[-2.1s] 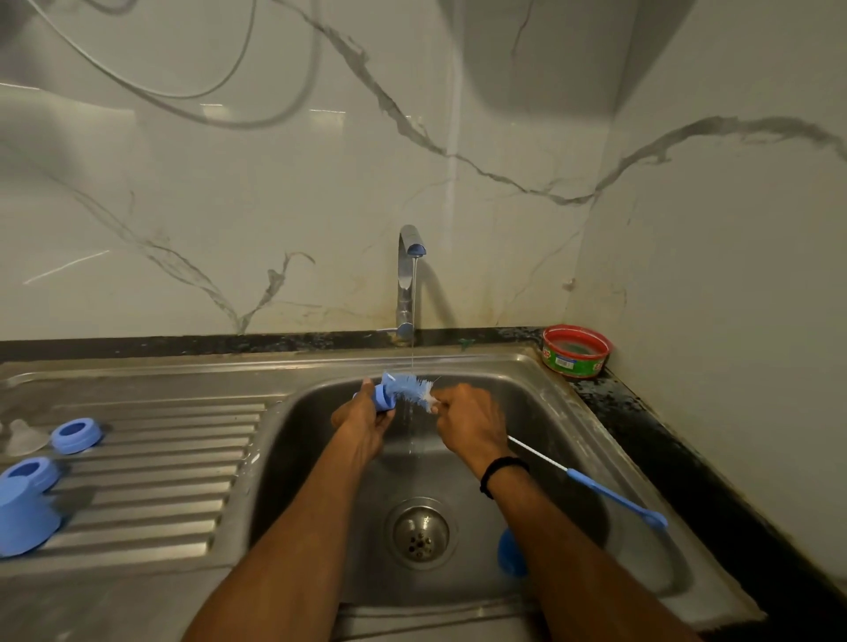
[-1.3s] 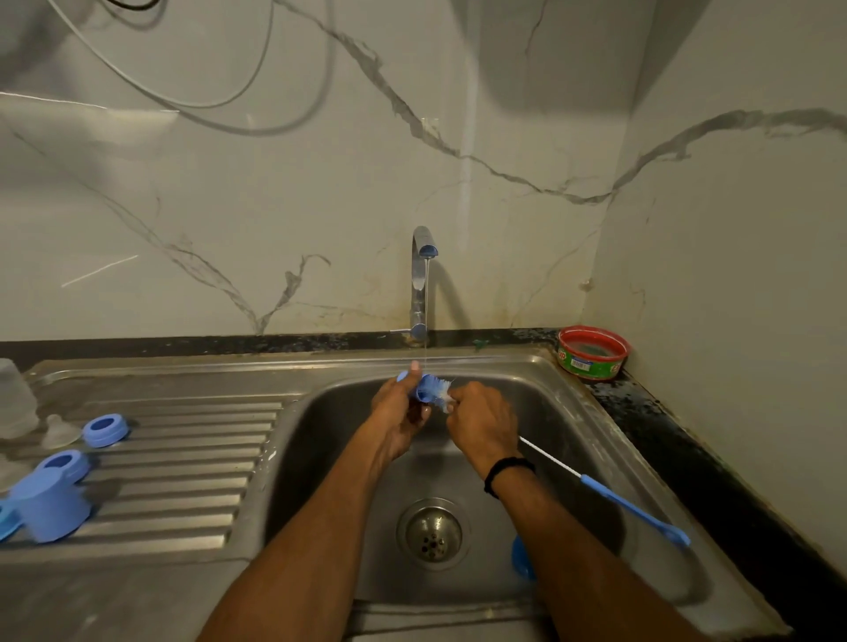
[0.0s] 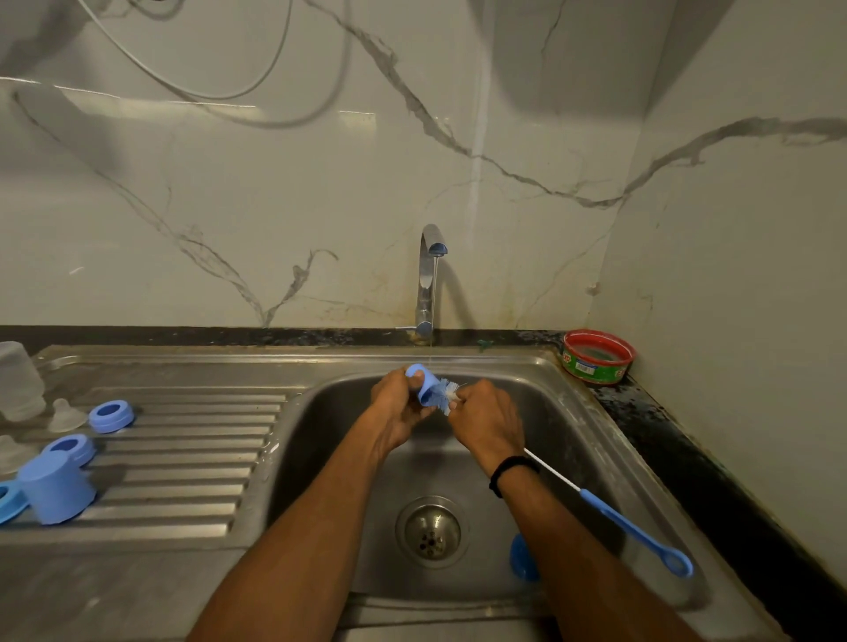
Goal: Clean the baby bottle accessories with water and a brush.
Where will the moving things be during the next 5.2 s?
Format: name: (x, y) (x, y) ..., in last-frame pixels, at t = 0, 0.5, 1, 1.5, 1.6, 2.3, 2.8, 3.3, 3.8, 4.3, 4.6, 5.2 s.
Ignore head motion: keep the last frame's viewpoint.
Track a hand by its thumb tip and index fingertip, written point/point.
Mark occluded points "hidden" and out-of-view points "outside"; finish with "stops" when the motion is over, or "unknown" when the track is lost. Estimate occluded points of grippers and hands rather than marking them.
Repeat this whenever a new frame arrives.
blue long-handled bottle brush: (445, 394) (445, 391) (447, 391) (451, 391) (447, 391) (434, 380) (447, 361) (453, 371) (443, 373) (440, 370) (438, 368) (450, 370)
light blue bottle cap: (422, 381) (424, 381) (425, 379) (428, 380) (423, 379) (386, 378) (432, 383) (439, 387) (428, 387) (422, 380) stops
left hand: (422, 376)/(424, 379) (429, 375)/(432, 378) (428, 371)/(432, 378) (427, 376)/(434, 381) (428, 372)/(432, 380) (391, 375)/(391, 382) (440, 370)/(438, 371) (447, 390)/(440, 383) (439, 386)/(430, 377) (439, 381)/(428, 377) (438, 382)/(428, 374) (440, 385)/(431, 370)
right hand: (452, 401)/(459, 403) (454, 400)/(460, 401) (454, 399)/(459, 403) (454, 399)/(462, 398) (453, 401)/(460, 399) (455, 393)/(456, 404) (457, 383)/(462, 385) (458, 389)/(468, 388) stops

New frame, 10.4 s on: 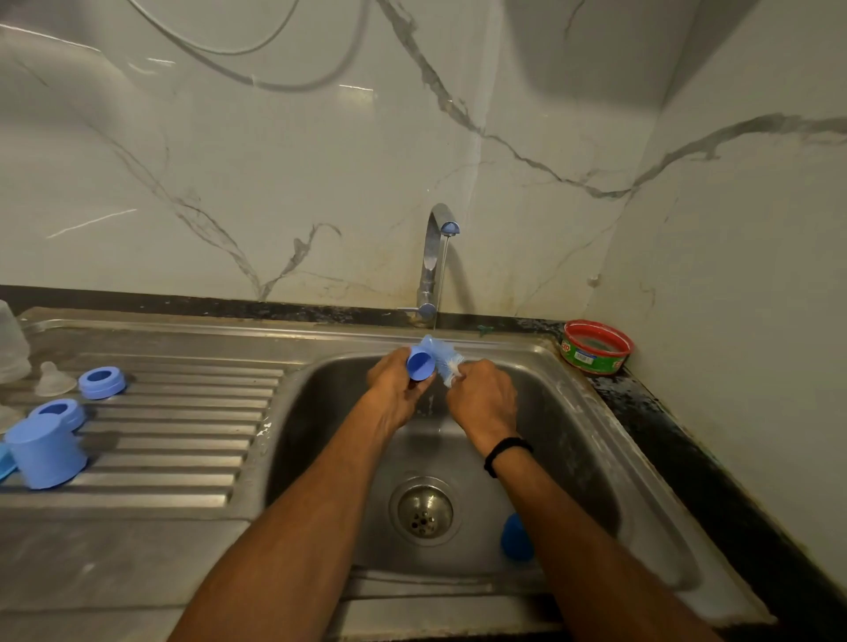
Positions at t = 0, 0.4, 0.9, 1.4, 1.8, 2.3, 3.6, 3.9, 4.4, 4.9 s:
blue long-handled bottle brush: (443, 359) (443, 371) (454, 368) (450, 375) (457, 369) (453, 377) (455, 372) (454, 369) (452, 374) (449, 376)
light blue bottle cap: (421, 363) (430, 365) (433, 355) (432, 362) (436, 355) (434, 363) (435, 359) (438, 358) (431, 362) (377, 356)
left hand: (419, 352)/(418, 359) (422, 353)/(424, 363) (427, 353)/(431, 356) (433, 354)/(435, 356) (428, 357)/(435, 358) (432, 365)/(436, 365) (440, 353)/(440, 355) (433, 350)/(436, 354) (428, 357)/(429, 361) (390, 358)/(372, 342)
right hand: (454, 383)/(462, 375) (443, 384)/(457, 375) (456, 386)/(465, 379) (453, 389)/(463, 384) (463, 385)/(470, 379) (458, 388)/(468, 383) (458, 380)/(473, 375) (454, 378)/(469, 374) (452, 385)/(466, 381) (469, 389)/(475, 393)

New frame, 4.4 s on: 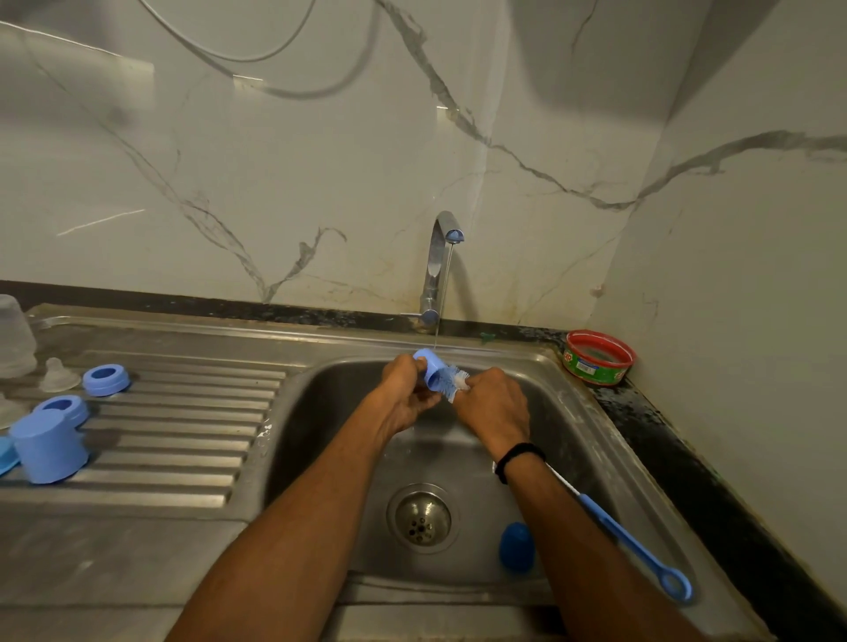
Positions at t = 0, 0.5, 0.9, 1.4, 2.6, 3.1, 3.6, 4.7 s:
blue long-handled bottle brush: (451, 381) (448, 383) (423, 382) (405, 384) (190, 362) (198, 362) (284, 371) (465, 402)
light blue bottle cap: (430, 368) (378, 360) (378, 372) (367, 393) (132, 401) (137, 393) (119, 390) (119, 390)
dark blue bottle cap: (517, 548) (517, 548) (517, 548) (517, 548) (517, 548) (517, 548) hidden (471, 478)
left hand: (428, 363)/(428, 367) (390, 364)/(372, 347) (381, 389)/(363, 351) (373, 404)/(353, 377) (123, 407)/(117, 368) (132, 413)/(121, 363) (243, 354)/(223, 330) (470, 476)/(457, 458)
right hand: (451, 392)/(466, 388) (468, 396)/(474, 401) (441, 398)/(450, 394) (424, 412)/(433, 400) (225, 378)/(222, 387) (231, 378)/(230, 384) (300, 389)/(315, 385) (480, 421)/(486, 412)

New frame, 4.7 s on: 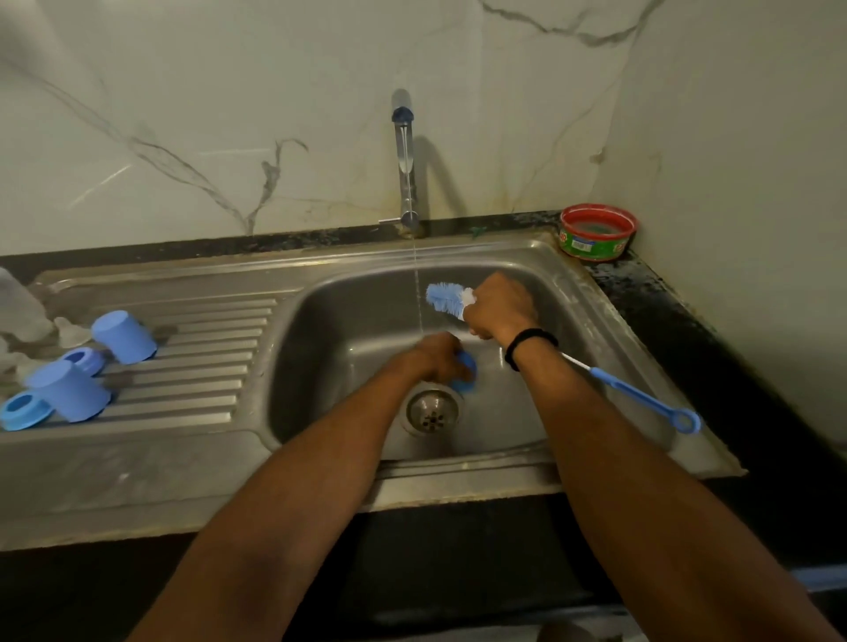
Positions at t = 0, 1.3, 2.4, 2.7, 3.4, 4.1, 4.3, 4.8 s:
blue long-handled bottle brush: (451, 299) (418, 285) (427, 279) stops
dark blue bottle cap: (463, 369) (400, 275) stops
left hand: (466, 368)/(454, 354) (393, 262)/(411, 278) (409, 264)/(414, 268) (412, 262)/(416, 267) (406, 263)/(410, 268) (409, 252)/(412, 265) (410, 256)/(408, 267) (402, 257)/(402, 267)
right hand: (468, 315)/(475, 306) (432, 294)/(436, 294) (440, 289)/(448, 288) (440, 288)/(447, 287) (442, 296)/(445, 300) (436, 283)/(442, 282) stops

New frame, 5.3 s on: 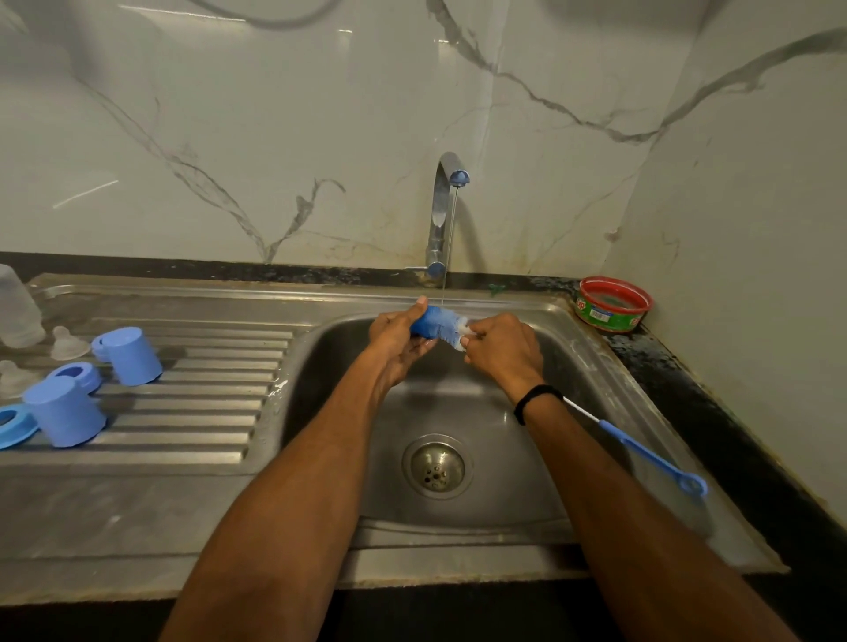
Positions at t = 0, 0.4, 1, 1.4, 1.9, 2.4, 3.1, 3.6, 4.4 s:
blue long-handled bottle brush: (451, 327) (450, 320) (436, 322) (461, 312) (455, 304) (453, 311) (454, 314) (456, 314) (462, 313)
dark blue bottle cap: (426, 320) (431, 318) (403, 317) (444, 328) (439, 322) (446, 331) (434, 316) (442, 326) (433, 323)
left hand: (426, 304)/(419, 315) (430, 302)/(425, 312) (402, 304)/(398, 314) (445, 309)/(444, 319) (442, 304)/(436, 315) (439, 302)/(451, 316) (431, 297)/(435, 316) (436, 312)/(441, 317) (424, 307)/(432, 325)

